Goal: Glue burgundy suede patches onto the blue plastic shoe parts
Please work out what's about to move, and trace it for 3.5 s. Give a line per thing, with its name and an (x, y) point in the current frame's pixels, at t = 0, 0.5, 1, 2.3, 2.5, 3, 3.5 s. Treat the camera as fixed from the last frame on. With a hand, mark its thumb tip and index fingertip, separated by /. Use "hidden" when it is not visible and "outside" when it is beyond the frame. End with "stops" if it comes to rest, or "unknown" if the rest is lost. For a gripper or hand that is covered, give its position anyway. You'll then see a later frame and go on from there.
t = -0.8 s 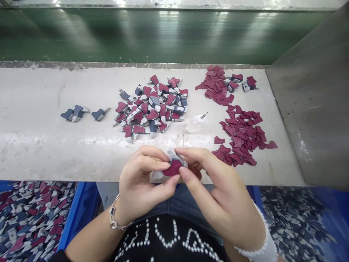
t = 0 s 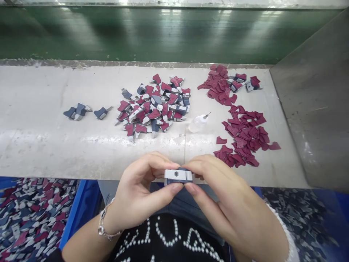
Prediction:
blue and grey plastic shoe part: (178, 176) (181, 167) (181, 170) (175, 179) (177, 186) (177, 187) (177, 177)
burgundy suede patch: (178, 172) (179, 174) (180, 178) hidden hidden hidden (177, 185)
left hand: (178, 186)/(179, 169) (184, 180)/(183, 158) (187, 190)/(176, 167) (174, 191)/(180, 172) (175, 195)/(180, 177) (178, 196)/(182, 178) (178, 192)/(181, 168)
right hand: (188, 182)/(181, 180) (190, 173)/(181, 170) (190, 175)/(183, 178) (187, 183)/(177, 179) (192, 186)/(177, 183) (191, 190)/(179, 187) (189, 183)/(182, 182)

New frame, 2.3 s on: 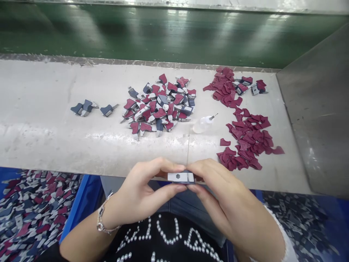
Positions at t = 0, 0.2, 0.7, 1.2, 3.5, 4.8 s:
translucent glue bottle: (202, 125) (202, 125) (202, 125) (202, 125) hidden (252, 99)
blue and grey plastic shoe part: (181, 178) (183, 184) (184, 185) (183, 175) hidden hidden
blue and grey plastic shoe part: (88, 107) (88, 107) (88, 107) (88, 107) (80, 105) (169, 99)
left hand: (178, 189)/(186, 170) (180, 194)/(187, 176) (183, 194)/(190, 176) (183, 191)/(188, 167) (92, 108)/(92, 104) (171, 115)/(164, 114)
right hand: (192, 182)/(182, 178) (198, 185)/(184, 181) (197, 189)/(185, 185) (195, 182)/(188, 181) unknown

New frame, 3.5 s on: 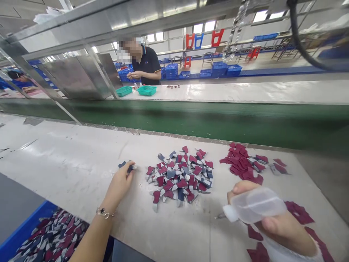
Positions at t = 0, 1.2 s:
blue and grey plastic shoe part: (130, 168) (192, 182)
left hand: (135, 169)/(136, 164) (193, 191)/(187, 189)

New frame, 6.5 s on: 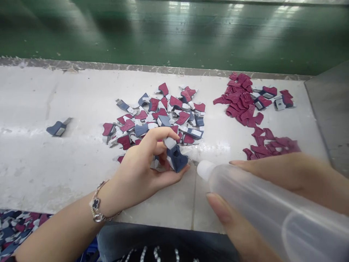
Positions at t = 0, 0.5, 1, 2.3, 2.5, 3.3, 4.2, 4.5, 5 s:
translucent glue bottle: hidden (246, 163) (234, 145) (225, 155) stops
blue and grey plastic shoe part: (176, 156) (171, 155) (174, 160) (184, 207) (185, 209) (195, 231) (194, 244) (192, 244) outside
burgundy suede patch: hidden hidden hidden (232, 229) (231, 248) (199, 240) (190, 258) (189, 260) hidden
left hand: (182, 167)/(178, 141) (184, 168)/(171, 146) (190, 192)/(172, 154) (194, 218)/(182, 205) (194, 217)/(182, 211) (203, 240)/(201, 236) (192, 246)/(186, 249) (192, 251)/(189, 247) outside

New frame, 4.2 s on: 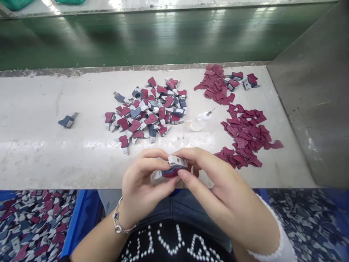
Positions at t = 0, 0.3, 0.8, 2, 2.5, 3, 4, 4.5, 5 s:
blue and grey plastic shoe part: (173, 167) (173, 170) (177, 177) (179, 175) (180, 172) (181, 185) (178, 188) (181, 186) (182, 181)
burgundy suede patch: (171, 174) (171, 178) hidden (179, 183) (180, 178) (180, 193) (179, 196) (181, 194) (182, 189)
left hand: (175, 177)/(167, 167) (177, 183)/(171, 169) (174, 186)/(175, 167) (184, 185)/(179, 167) (185, 186)/(180, 163) (187, 196)/(189, 177) (184, 199)/(187, 180) (186, 197)/(188, 175) (186, 192)/(186, 172)
right hand: (183, 170)/(174, 162) (183, 175)/(176, 177) (189, 184)/(173, 168) (191, 182)/(174, 171) (190, 178)/(179, 170) (196, 190)/(185, 188) (191, 191)/(186, 194) (195, 193)/(180, 179) (195, 186)/(183, 178)

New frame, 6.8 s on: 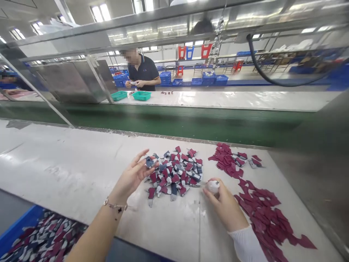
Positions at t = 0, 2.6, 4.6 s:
translucent glue bottle: (213, 187) (220, 206) hidden
blue and grey plastic shoe part: (150, 162) (189, 189) (188, 186)
left hand: (148, 159)/(148, 150) (191, 196)/(189, 178) (191, 192)/(188, 176)
right hand: (203, 184)/(204, 172) (201, 197)/(199, 190) unknown

